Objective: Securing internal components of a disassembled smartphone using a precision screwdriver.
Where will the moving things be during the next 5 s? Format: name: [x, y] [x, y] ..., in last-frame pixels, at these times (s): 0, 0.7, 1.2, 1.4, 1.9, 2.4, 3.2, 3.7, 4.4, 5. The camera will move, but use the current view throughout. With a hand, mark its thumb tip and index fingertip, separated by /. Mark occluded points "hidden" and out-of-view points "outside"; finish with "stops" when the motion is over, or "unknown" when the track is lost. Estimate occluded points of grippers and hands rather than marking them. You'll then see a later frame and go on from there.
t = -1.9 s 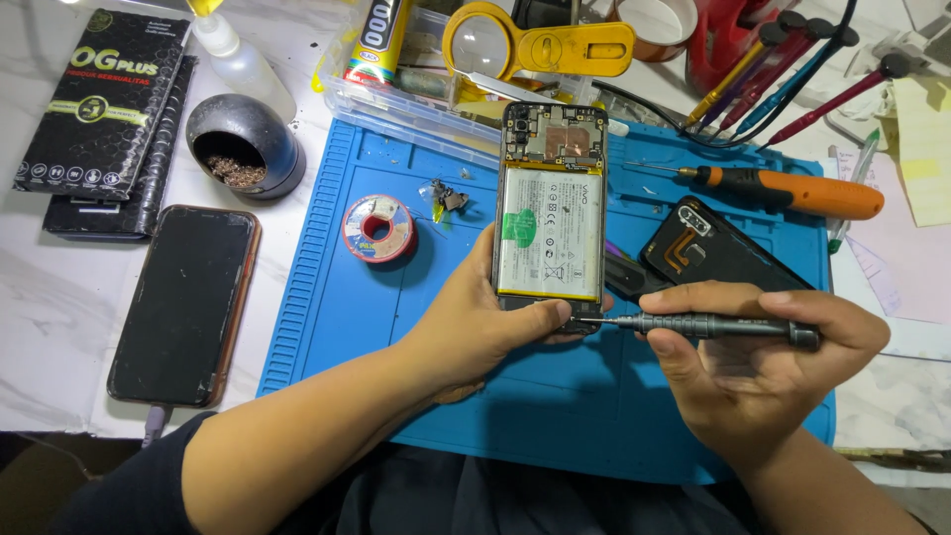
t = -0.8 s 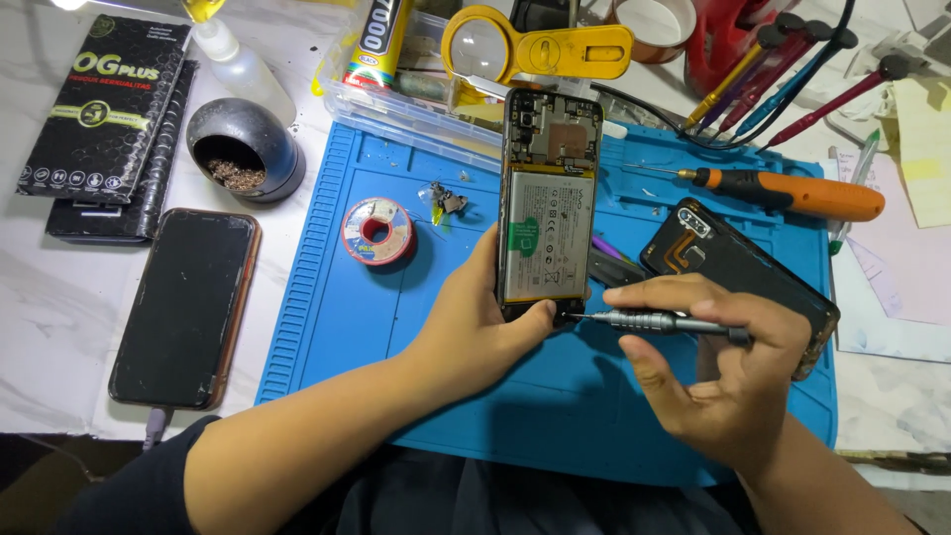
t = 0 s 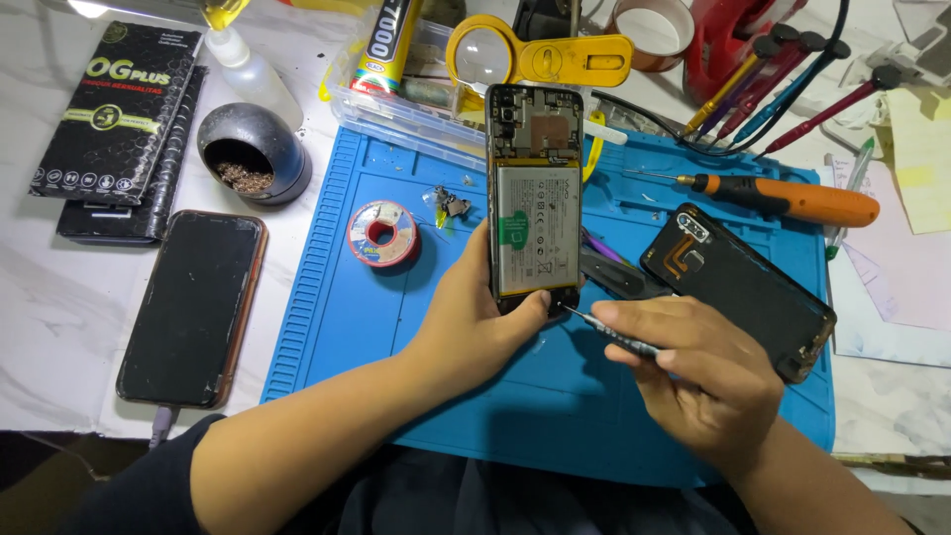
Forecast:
opened smartphone with exposed battery: [536, 202] [542, 207] [543, 207] [545, 210] [551, 219] [587, 229] [630, 238] [653, 227] [648, 224] [615, 267]
gray metal precision screwdriver: [632, 342] [653, 320] [622, 346] [643, 331] [623, 356] [719, 349] hidden hidden hidden hidden
left hand: [545, 294]/[524, 218] [546, 299]/[529, 216] [549, 301]/[533, 220] [550, 303]/[538, 226] [551, 311]/[545, 235] [570, 342]/[562, 234] [397, 297]/[372, 199] [234, 293]/[187, 219] [175, 302]/[48, 226] [500, 355]/[474, 200]
right hand: [615, 352]/[660, 357] [616, 345]/[683, 318] [602, 353]/[645, 352] [607, 348]/[670, 322] [598, 365]/[664, 380] [684, 345]/[768, 300] [662, 288]/[630, 253] [670, 280]/[646, 237] [664, 280]/[645, 238] [652, 303]/[618, 263]

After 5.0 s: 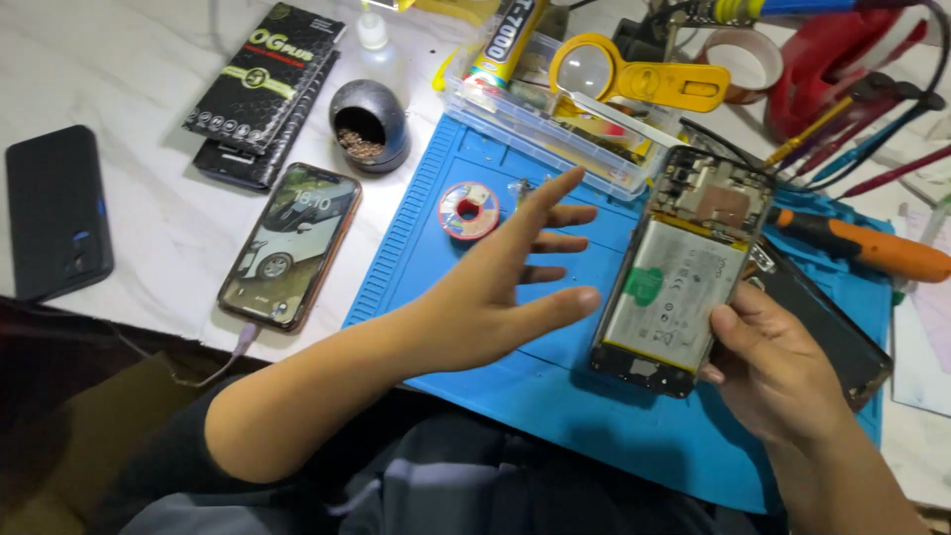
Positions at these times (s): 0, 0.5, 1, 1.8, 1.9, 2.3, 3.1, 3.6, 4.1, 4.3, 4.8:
opened smartphone with exposed battery: [681, 272] [664, 265] [609, 222] [599, 165] [583, 149] [570, 125] [585, 152] [551, 133] [526, 114] [529, 124] [530, 133]
gray metal precision screwdriver: hidden hidden [753, 298] [765, 316] [748, 331] [691, 347] [750, 237] [787, 221] [816, 237] [671, 262] [658, 253]
left hand: [591, 299]/[581, 174] [644, 226]/[666, 227] [581, 182]/[601, 183] [602, 195]/[598, 139] [583, 181]/[576, 117] [560, 166]/[574, 93] [572, 179]/[575, 112] [532, 120]/[574, 81] [490, 87]/[565, 75] [494, 92]/[567, 85] [495, 103]/[570, 98]
right hand: [714, 307]/[683, 270] [709, 315]/[666, 289] [745, 303]/[785, 225] [722, 333]/[754, 303] [692, 342]/[724, 316] [662, 353]/[669, 333] [741, 242]/[848, 180] [785, 217]/[857, 164] [825, 211]/[826, 199] [659, 260]/[640, 269] [636, 279]/[668, 213]

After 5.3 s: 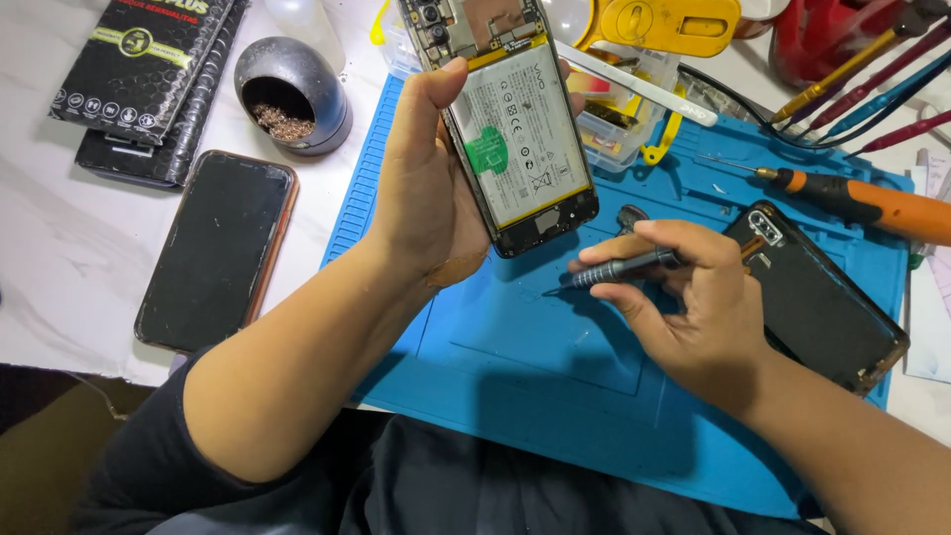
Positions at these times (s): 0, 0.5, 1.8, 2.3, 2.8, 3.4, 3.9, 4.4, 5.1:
opened smartphone with exposed battery: [505, 116] [503, 119] [540, 163] [538, 164] [544, 173] [548, 182] stops
gray metal precision screwdriver: [621, 269] [618, 266] [666, 296] [661, 298] [638, 337] [658, 326] [636, 348] [630, 354] [641, 346]
left hand: [456, 76]/[556, 57] [453, 78]/[545, 63] [506, 120]/[583, 119] [510, 124]/[581, 118] [510, 131]/[548, 113] [513, 140]/[552, 118] [502, 139]/[535, 112] [505, 137]/[546, 119] [514, 145]/[551, 118]
right hand: [596, 300]/[643, 233] [599, 289]/[648, 221] [626, 297]/[643, 274] [636, 310]/[721, 253] [603, 345]/[680, 366] [632, 347]/[714, 323] [591, 356]/[682, 371] [613, 382]/[673, 394] [596, 380]/[690, 343]

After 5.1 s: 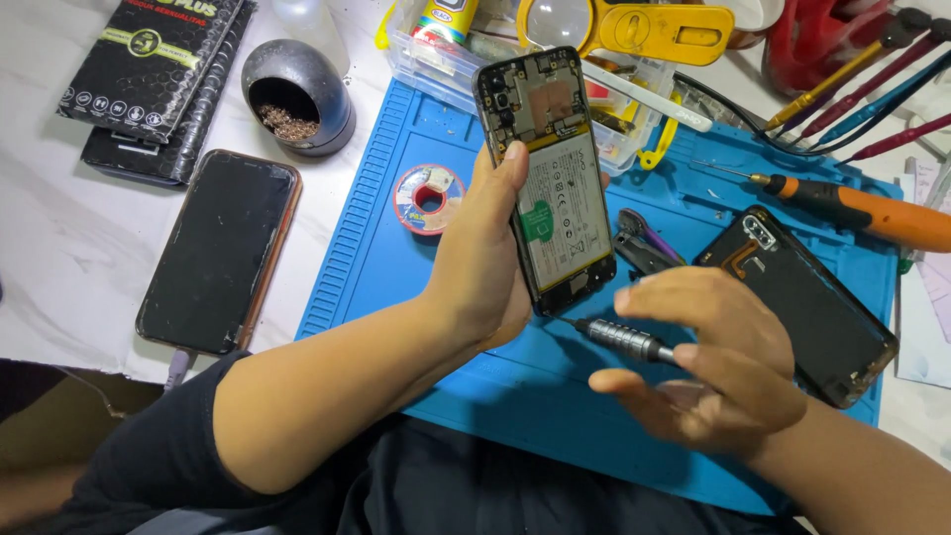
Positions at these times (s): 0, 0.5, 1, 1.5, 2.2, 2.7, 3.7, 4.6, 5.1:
opened smartphone with exposed battery: [548, 184] [556, 187] [568, 209] [566, 203] [667, 155] [750, 110] [692, 128] [544, 53] [548, 59]
gray metal precision screwdriver: [639, 345] [654, 381] [652, 360] [684, 321] hidden hidden [734, 199] [649, 262] [631, 255]
left hand: [516, 149]/[552, 124] [526, 153]/[560, 125] [542, 172]/[579, 151] [533, 159]/[563, 149] [623, 207]/[644, 136] [645, 262]/[668, 214] [619, 242]/[641, 167] [568, 152]/[554, 84] [573, 158]/[559, 97]
right hand: [596, 379]/[687, 342] [609, 392]/[661, 408] [612, 377]/[704, 356] [638, 338]/[739, 304] [673, 281]/[665, 204] [673, 274]/[749, 149] [717, 222]/[742, 151] [630, 288]/[684, 225] [618, 280]/[655, 217]

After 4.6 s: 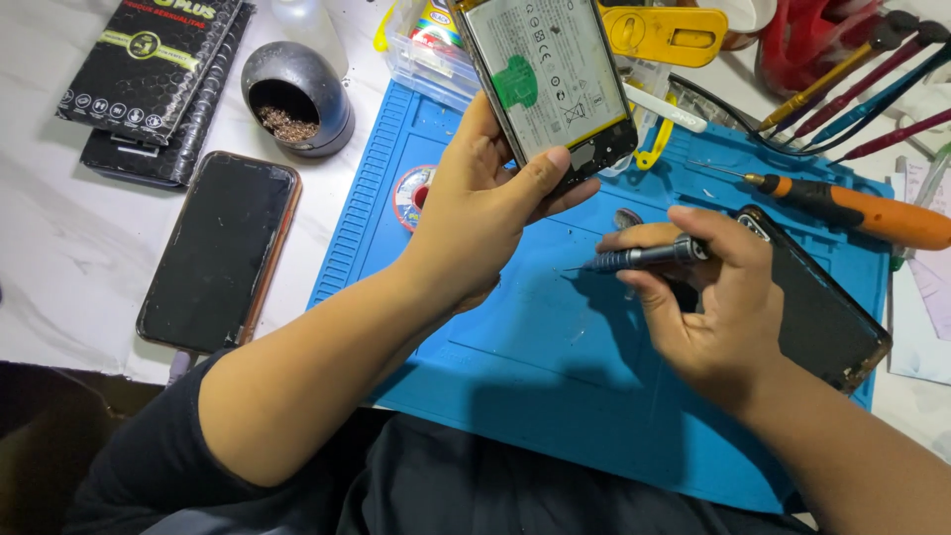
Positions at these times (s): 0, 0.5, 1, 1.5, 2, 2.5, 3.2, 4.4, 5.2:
opened smartphone with exposed battery: [538, 52] [542, 58] [542, 54] [595, 83] [611, 104] [611, 109] [605, 112] [598, 122] [613, 138]
gray metal precision screwdriver: [642, 257] [624, 250] [657, 244] [778, 188] [772, 195] [790, 191] [806, 190] [833, 204] [858, 229]
left hand: [562, 150]/[548, 83] [567, 155]/[553, 96] [567, 154]/[557, 91] [602, 195]/[600, 128] [614, 212]/[606, 131] [613, 213]/[610, 132] [614, 210]/[611, 133] [609, 195]/[607, 150] [608, 197]/[623, 167]
right hand: [623, 282]/[676, 220] [611, 275]/[648, 213] [632, 266]/[696, 199] [789, 190]/[875, 131] [782, 192]/[861, 141] [794, 186]/[887, 137] [800, 185]/[906, 136] [810, 206]/[948, 157] [827, 228]/outside

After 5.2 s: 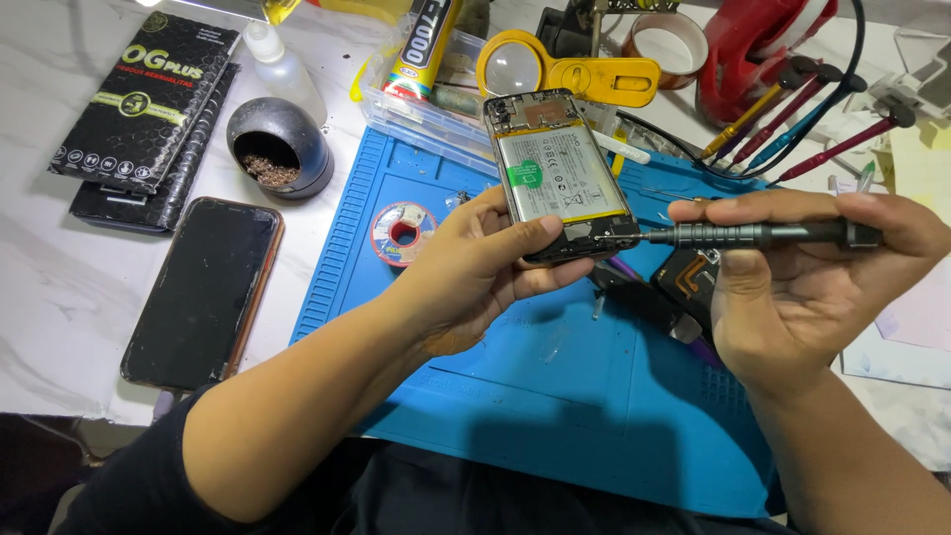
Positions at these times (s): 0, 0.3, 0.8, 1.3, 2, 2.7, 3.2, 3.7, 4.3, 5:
opened smartphone with exposed battery: [556, 169] [558, 166] [551, 152] [553, 152] [552, 150] [554, 151] [545, 143] [548, 141] [548, 138] [550, 119]
gray metal precision screwdriver: [750, 236] [762, 246] [760, 251] [763, 245] [745, 211] [741, 204] [746, 220] [744, 229] [710, 269] [691, 277]
left hand: [553, 221]/[570, 194] [552, 219]/[568, 193] [552, 221]/[561, 170] [555, 224]/[566, 174] [557, 225]/[564, 173] [555, 225]/[567, 172] [559, 227]/[559, 166] [559, 229]/[556, 168] [565, 243]/[559, 170] [557, 235]/[546, 156]
right hand: [731, 238]/[829, 210] [741, 245]/[849, 229] [746, 257]/[857, 230] [746, 257]/[853, 222] [752, 214]/[813, 166] [742, 212]/[799, 163] [728, 226]/[821, 174] [726, 236]/[833, 175] [681, 287]/[777, 230] [630, 302]/[714, 277]

